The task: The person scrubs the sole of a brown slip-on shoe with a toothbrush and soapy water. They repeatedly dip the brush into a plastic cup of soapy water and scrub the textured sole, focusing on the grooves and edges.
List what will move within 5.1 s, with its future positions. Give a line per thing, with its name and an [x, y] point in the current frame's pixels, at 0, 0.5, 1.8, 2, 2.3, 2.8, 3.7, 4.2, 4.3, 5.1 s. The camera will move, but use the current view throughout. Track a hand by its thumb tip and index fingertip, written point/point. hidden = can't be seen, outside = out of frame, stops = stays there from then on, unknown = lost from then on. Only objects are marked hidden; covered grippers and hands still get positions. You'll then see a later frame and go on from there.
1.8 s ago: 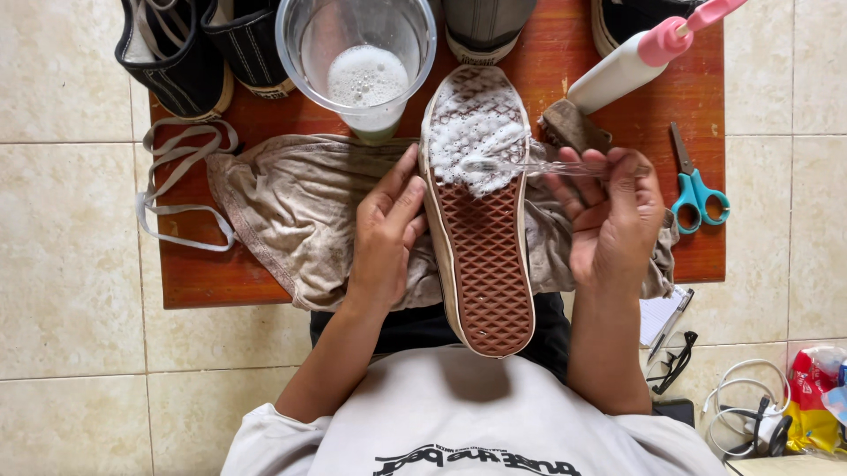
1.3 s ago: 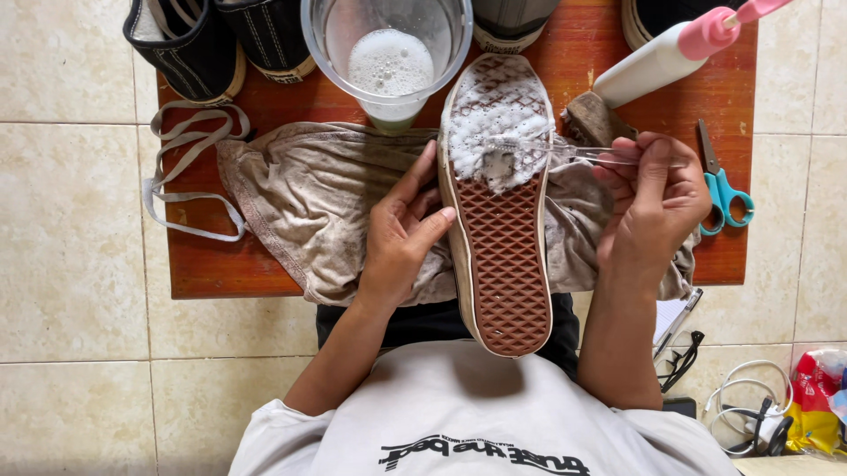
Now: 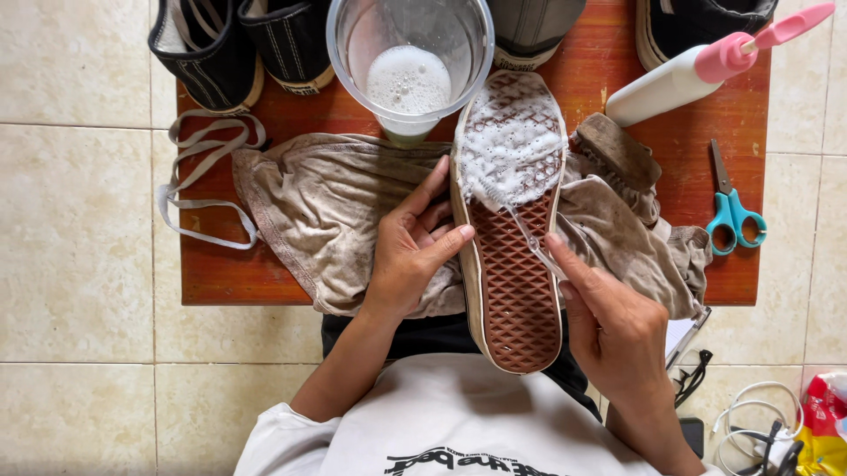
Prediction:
clear plastic toothbrush: [532, 243] [533, 250] [513, 204] [521, 251] [515, 203] [507, 194] [522, 229] [518, 239] [510, 209] [504, 250]
right hand: [572, 283]/[554, 243] [571, 291]/[546, 260] [534, 238]/[521, 206] [551, 295]/[540, 265] [536, 237]/[521, 219] [527, 219]/[511, 202] [547, 262]/[534, 243] [547, 278]/[535, 260] [538, 241]/[525, 222] [536, 281]/[523, 265]

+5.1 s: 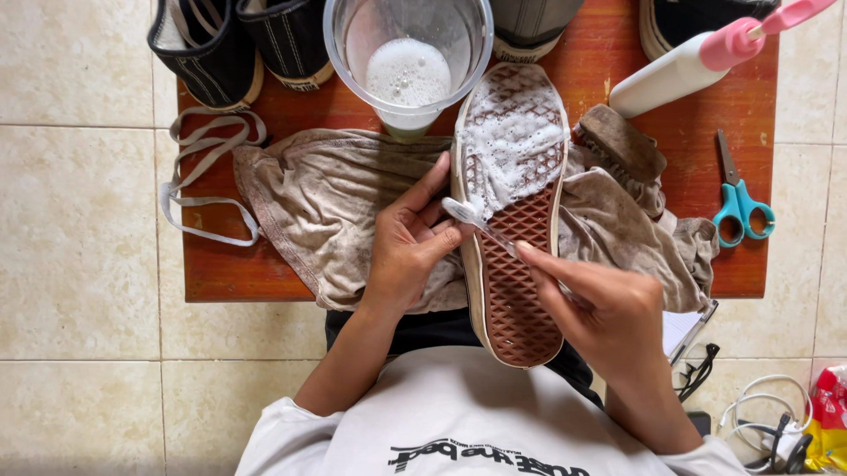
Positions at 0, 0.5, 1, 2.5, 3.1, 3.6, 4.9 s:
clear plastic toothbrush: [507, 246] [519, 236] [529, 215] [578, 192] [567, 215] [566, 206] [581, 228]
right hand: [539, 277]/[526, 261] [550, 268]/[534, 247] [558, 248]/[548, 233] [591, 225]/[583, 201] [580, 248]/[571, 225] [575, 236]/[566, 216] [589, 269]/[585, 245]

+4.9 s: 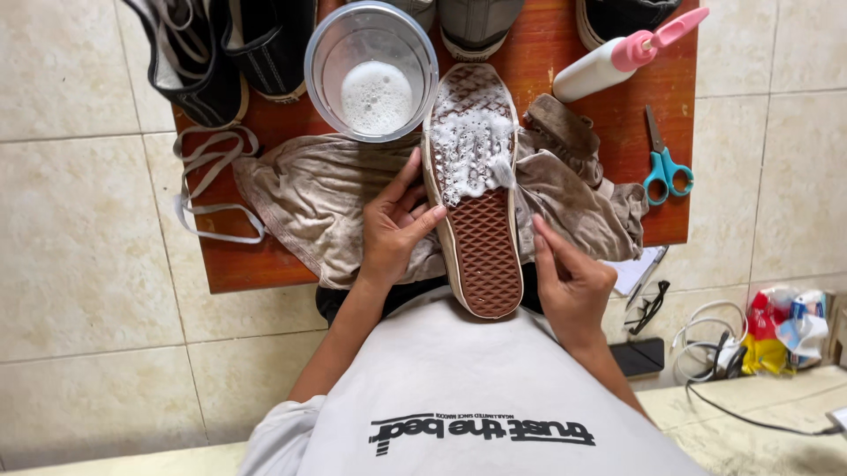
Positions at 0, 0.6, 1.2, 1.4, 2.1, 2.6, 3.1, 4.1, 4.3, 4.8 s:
clear plastic toothbrush: [528, 209] [541, 213] [540, 203] [529, 157] [530, 179] [526, 177] [531, 199] [538, 209] [529, 178] [537, 160]
right hand: [537, 240]/[531, 223] [551, 242]/[548, 226] [553, 227]/[549, 210] [537, 183]/[533, 168] [539, 205]/[536, 185] [537, 200]/[533, 180] [541, 227]/[542, 205] [549, 231]/[546, 215] [540, 203]/[537, 185] [543, 184]/[539, 165]

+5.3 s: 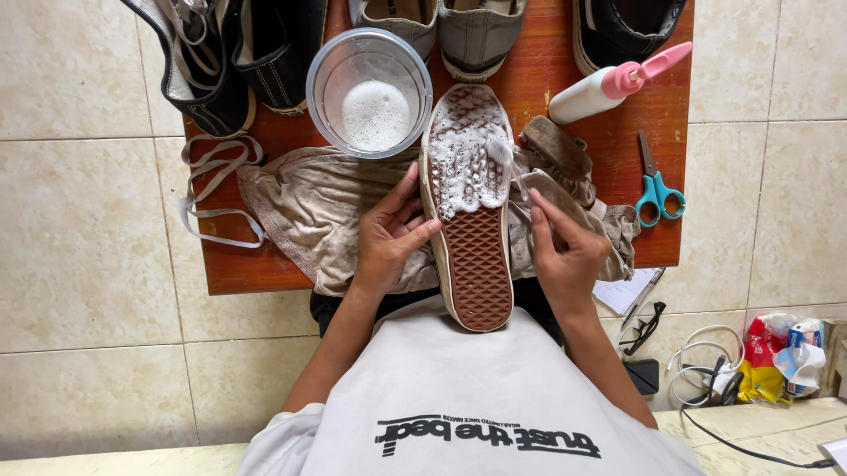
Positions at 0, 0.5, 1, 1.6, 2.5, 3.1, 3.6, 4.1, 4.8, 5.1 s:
clear plastic toothbrush: [527, 189] [527, 197] [527, 210] [525, 195] [528, 218] [525, 226] [514, 233] [500, 218] [493, 228] [469, 182]
left hand: [443, 225]/[414, 166] [442, 225]/[414, 166] [443, 224]/[415, 165] [443, 223]/[414, 164] [425, 207]/[413, 163] stops
right hand: [530, 213]/[528, 195] [529, 215]/[528, 202] [533, 229]/[531, 214] [532, 216]/[529, 198] [536, 236]/[533, 220] [530, 248]/[527, 231] [520, 255]/[514, 240] [511, 244]/[507, 226] [509, 251]/[502, 233] [481, 203]/[471, 186]

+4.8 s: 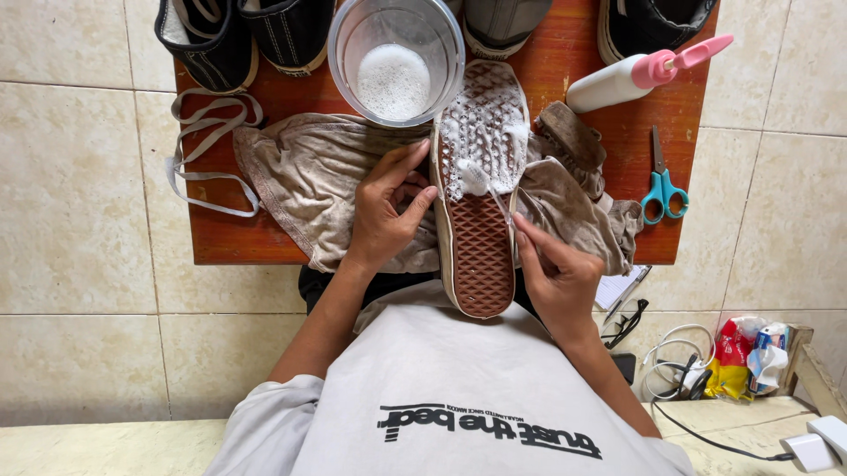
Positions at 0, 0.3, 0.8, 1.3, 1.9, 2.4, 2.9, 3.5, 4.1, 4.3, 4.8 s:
clear plastic toothbrush: [504, 213] [485, 162] [477, 162] [486, 182] [484, 180] [492, 197] [500, 220] [494, 213] [496, 213] [479, 177] [506, 172]
right hand: [519, 237]/[514, 219] [495, 185]/[488, 167] [492, 183]/[483, 169] [497, 204]/[489, 190] [494, 200]/[487, 186] [504, 217]/[497, 199] [514, 238]/[509, 221] [508, 232]/[502, 217] [509, 231]/[503, 216] [492, 194]/[483, 176] [512, 195]/[508, 176]

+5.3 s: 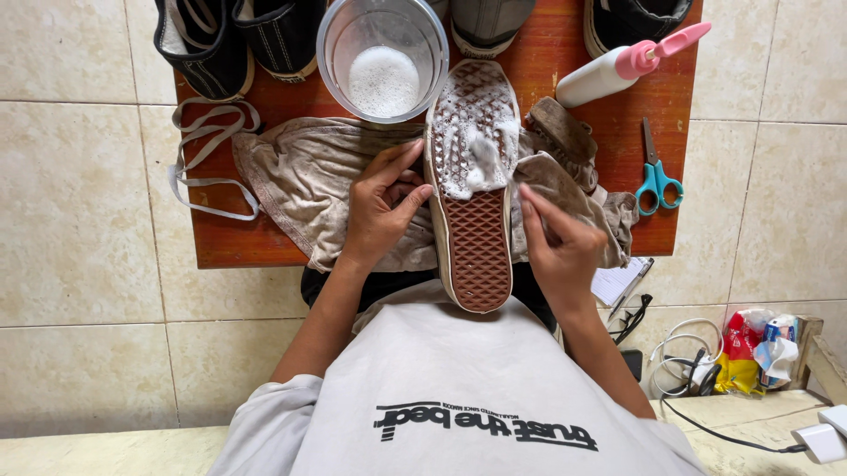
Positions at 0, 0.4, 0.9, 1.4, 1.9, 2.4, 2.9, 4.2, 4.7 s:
clear plastic toothbrush: [512, 185] [528, 211] [528, 201] [517, 193] [503, 182] [495, 185] [516, 197] [518, 106] [427, 62]
shoe with brown waffle sole: [472, 186] [473, 185] [473, 186] [473, 187] [472, 188] [470, 187] [469, 187] [462, 197] [408, 153]
left hand: [432, 186]/[418, 140] [432, 186]/[419, 141] [432, 186]/[419, 141] [431, 185]/[417, 141] [429, 185]/[416, 141] [428, 185]/[415, 141] [428, 186]/[415, 143] [426, 190]/[410, 145] [427, 122]/[295, 27]
right hand: [522, 207]/[518, 190] [538, 234]/[534, 217] [530, 226]/[529, 209] [521, 215]/[521, 198] [510, 202]/[509, 186] [504, 202]/[500, 189] [514, 200]/[515, 187] [530, 125]/[548, 105] [414, 69]/[431, 42]

